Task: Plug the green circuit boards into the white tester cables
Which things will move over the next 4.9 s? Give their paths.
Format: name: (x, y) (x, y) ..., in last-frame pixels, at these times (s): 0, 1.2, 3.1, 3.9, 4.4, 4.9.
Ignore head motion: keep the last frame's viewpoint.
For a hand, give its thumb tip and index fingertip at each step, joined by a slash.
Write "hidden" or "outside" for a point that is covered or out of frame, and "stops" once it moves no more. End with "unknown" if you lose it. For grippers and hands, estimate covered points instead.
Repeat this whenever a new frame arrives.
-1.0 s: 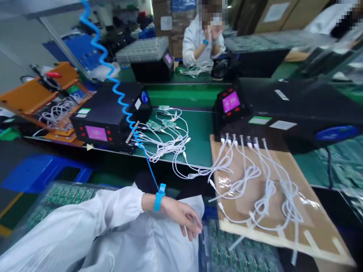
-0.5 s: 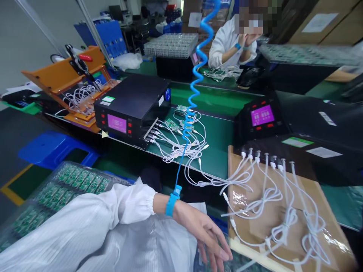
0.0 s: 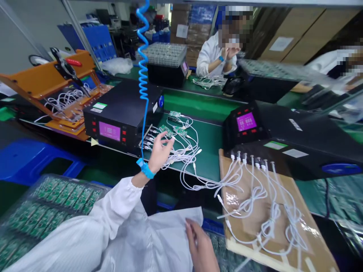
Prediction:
bunch of green circuit boards: (166, 131) (185, 128) (196, 134) (200, 120) (208, 114) (175, 119)
white tester cable: hidden (173, 145) hidden (190, 133) (188, 133) hidden
left hand: (175, 139)/(169, 134) (174, 143)/(176, 149) (175, 129)/(178, 137) (190, 131)/(194, 136) (186, 133)/(190, 134) (175, 131)/(172, 125)

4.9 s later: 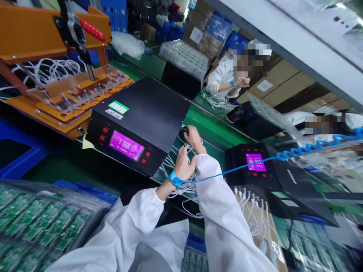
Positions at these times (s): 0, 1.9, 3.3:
bunch of green circuit boards: (184, 132) (212, 136) (204, 137)
left hand: (196, 156)/(190, 146) (203, 144)/(203, 146) unknown
right hand: (185, 132)/(182, 128) (213, 125)/(212, 130) (206, 139)/(204, 125)

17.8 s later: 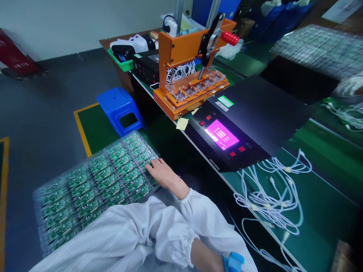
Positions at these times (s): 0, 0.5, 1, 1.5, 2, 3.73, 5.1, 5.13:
bunch of green circuit boards: hidden hidden outside (330, 222) (357, 243) (340, 236) (320, 239) (319, 237)
white tester cable: hidden hidden outside outside (324, 271) hidden outside outside
right hand: (154, 171)/(147, 167) (231, 201)/(234, 191) outside outside (286, 240)/(285, 231) unknown

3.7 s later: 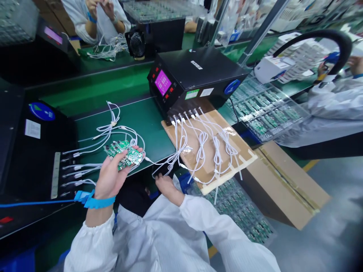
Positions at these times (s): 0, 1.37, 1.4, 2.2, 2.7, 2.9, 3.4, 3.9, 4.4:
bunch of green circuit boards: (125, 154) (126, 168) (124, 168) (95, 152) (95, 152) (91, 152) (105, 154) (105, 147) (121, 158)
white tester cable: hidden (139, 151) (139, 151) (130, 169) (130, 169) (133, 166) (138, 168) (130, 174) (130, 191)
white tester cable: hidden hidden hidden (150, 163) (150, 163) (150, 163) (150, 163) (147, 164) (137, 151)
left hand: (129, 148)/(130, 147) (131, 163)/(134, 158) (129, 162)/(132, 157) (94, 141)/(103, 141) (97, 143)/(105, 142) (99, 144)/(103, 142) (119, 149)/(113, 139) (108, 136)/(113, 136) (118, 144)/(134, 147)

